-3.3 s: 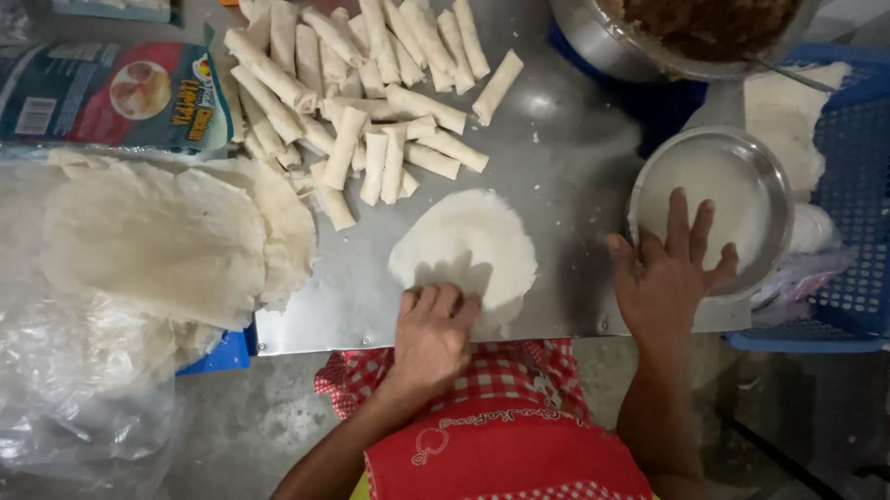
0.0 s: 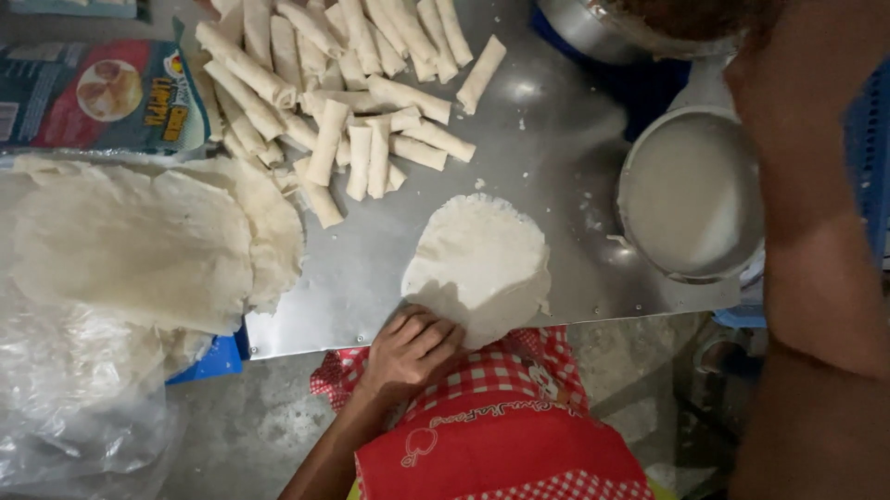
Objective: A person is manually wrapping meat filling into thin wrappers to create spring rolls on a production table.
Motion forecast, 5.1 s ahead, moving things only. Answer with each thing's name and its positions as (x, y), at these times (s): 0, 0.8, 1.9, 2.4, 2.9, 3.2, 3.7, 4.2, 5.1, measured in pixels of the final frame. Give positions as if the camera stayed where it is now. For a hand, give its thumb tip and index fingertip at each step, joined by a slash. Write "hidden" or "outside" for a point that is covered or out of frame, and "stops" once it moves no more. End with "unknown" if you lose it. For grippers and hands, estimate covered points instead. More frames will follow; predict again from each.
thin round spring roll wrapper: (478, 267) (478, 269) (477, 271) (476, 252) (479, 254) (479, 248) (473, 247) (480, 246) (471, 244)
metal fork: hidden (565, 216) hidden (766, 44) stops
left hand: (466, 342)/(461, 331) (467, 343)/(460, 336) (449, 334)/(461, 330) (451, 279)/(451, 275) (473, 305)/(480, 293) (477, 297)/(479, 296) (486, 307)/(493, 283) (513, 301)/(509, 265) (424, 295)/(430, 276)
right hand: (755, 14)/(765, 28) (627, 205)/(628, 224) (802, 100)/(796, 105) (484, 305)/(522, 239) (493, 312)/(485, 290) (493, 298)/(486, 287) (493, 284)/(487, 270) (533, 289)/(515, 272) (481, 296)/(464, 281)

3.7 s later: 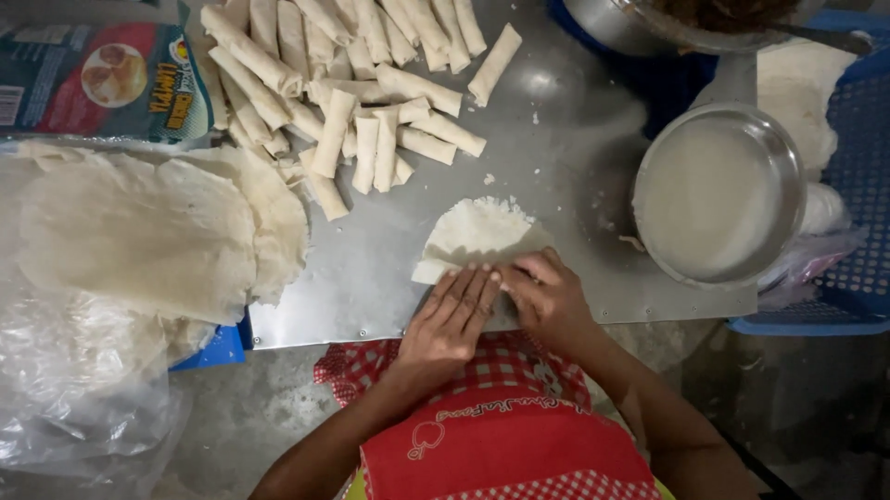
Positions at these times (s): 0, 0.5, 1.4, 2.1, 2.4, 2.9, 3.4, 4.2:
left hand: (491, 304)/(500, 280) (520, 298)/(517, 262) (428, 289)/(436, 270) (455, 283)/(461, 267) (460, 283)/(472, 262) (476, 286)/(485, 270) (474, 289)/(480, 274) (479, 264)/(476, 257)
right hand: (500, 280)/(494, 266) (541, 287)/(523, 269) (487, 292)/(470, 276) (476, 289)/(465, 281) (495, 296)/(488, 267) (493, 297)/(482, 233) (487, 235)/(471, 183) (497, 274)/(488, 263)

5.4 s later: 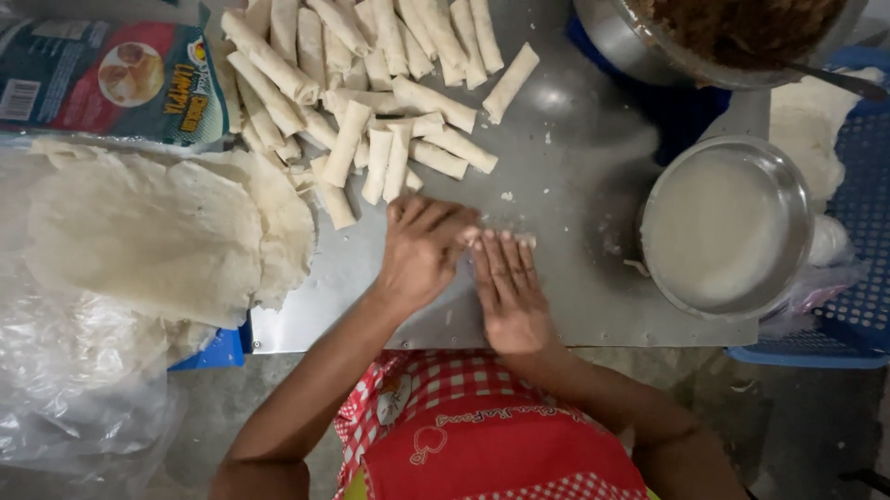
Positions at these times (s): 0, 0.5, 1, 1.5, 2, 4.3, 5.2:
thin round spring roll wrapper: (496, 237) (518, 135) (511, 56) stops
thin round spring roll wrapper: (145, 242) (145, 242) (176, 229) (402, 283) (481, 257) (512, 285) (515, 285)
metal fork: (818, 74) (818, 74) (818, 74) (818, 74) (818, 74) (826, 67) (553, 316)
left hand: (477, 228)/(473, 232) (363, 268)/(331, 252) (291, 236)/(237, 225) (358, 333)/(321, 324) (473, 323)/(479, 320) (446, 331)/(451, 329) (488, 336)/(489, 280)
right hand: (486, 285)/(477, 242) (530, 160)/(526, 130) (470, 236)/(455, 185) (450, 366)/(490, 250) (629, 266)/(672, 231) (880, 118)/(872, 104) (592, 325)/(602, 335)

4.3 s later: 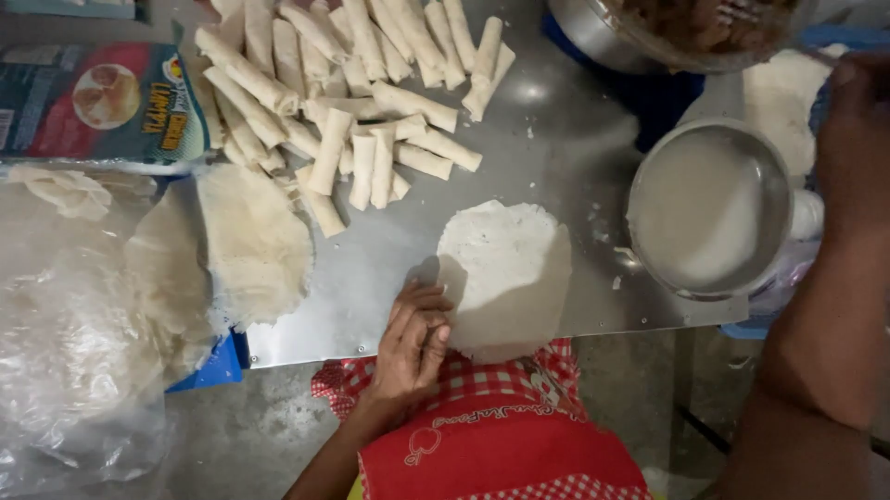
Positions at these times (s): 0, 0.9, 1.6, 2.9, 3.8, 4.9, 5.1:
thin round spring roll wrapper: (503, 278) (507, 279) (508, 278) (506, 284) (508, 267) (511, 246) (508, 248)
metal fork: (793, 44) (546, 305) hidden hidden (773, 59) stops
left hand: (442, 328)/(447, 327) (485, 331)/(481, 275) (488, 325)/(474, 281) (497, 354)/(497, 334) (507, 336)/(510, 318) (466, 297)/(477, 283) (486, 303)/(498, 282)
right hand: (847, 91)/(839, 78) (585, 312)/(596, 322) (806, 54)/(781, 38) (753, 97)/(747, 31) (514, 323)/(513, 318) (528, 280)/(522, 275) (519, 292)/(515, 289)

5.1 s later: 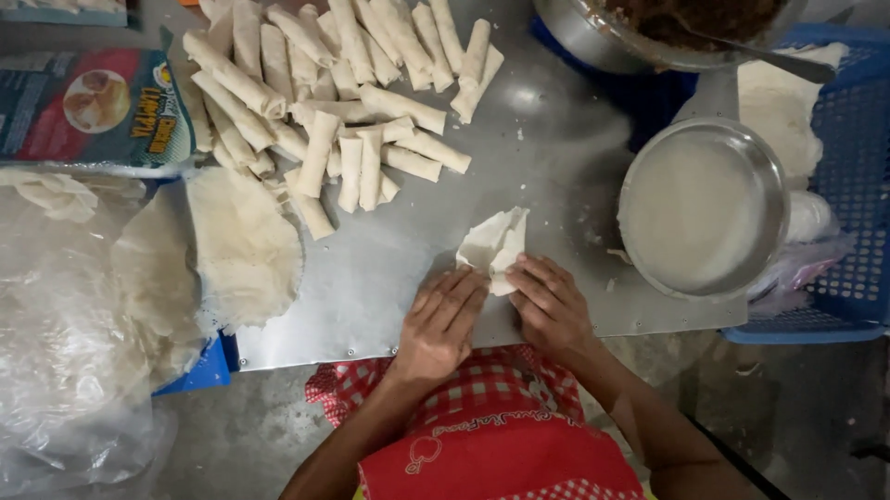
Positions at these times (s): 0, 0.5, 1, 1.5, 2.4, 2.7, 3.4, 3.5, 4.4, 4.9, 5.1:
thin round spring roll wrapper: (494, 250) (480, 244) (447, 282) (447, 283) (456, 281) (452, 284) (455, 270) (455, 270) (456, 262) (456, 250) (452, 251)
left hand: (474, 306)/(487, 285) (477, 286)/(486, 277) (459, 330)/(462, 315) (452, 330)/(463, 313) (451, 337)/(463, 314) (451, 336)/(461, 312) (444, 299)/(449, 307) (439, 300)/(449, 299) (443, 276)/(430, 272) (429, 232)/(427, 223) (432, 232)/(431, 232)
right hand: (510, 294)/(504, 292) (517, 292)/(505, 269) (425, 265)/(451, 262) (436, 254)/(437, 253) (477, 286)/(457, 224) (458, 295)/(422, 242) (471, 302)/(463, 292) (474, 303)/(464, 292) (478, 279)/(472, 261) (480, 256)/(467, 237) (470, 270)/(460, 247)

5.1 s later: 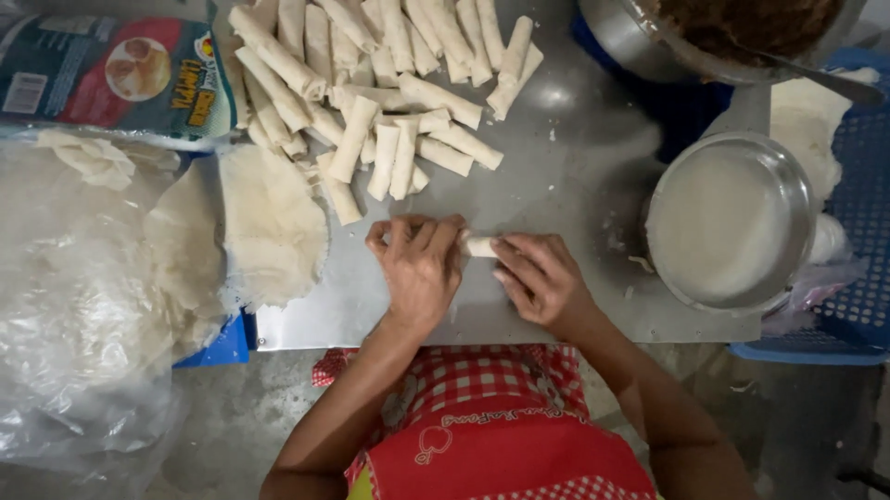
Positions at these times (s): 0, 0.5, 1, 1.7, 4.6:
thin round spring roll wrapper: (481, 246) (475, 89) (434, 49) stops
thin round spring roll wrapper: (273, 224) (273, 224) (255, 216) (464, 230) (473, 277)
metal fork: (809, 74) (809, 74) (809, 74) (809, 74) (538, 286)
left hand: (460, 226)/(460, 226) (424, 266)/(417, 244) (272, 255)/(264, 244) (398, 285)/(398, 283) (448, 359)/(448, 346)
right hand: (498, 267)/(489, 243) (497, 113)/(483, 94) (435, 189)/(410, 144) (528, 219)/(535, 209) (573, 286)/(579, 298)

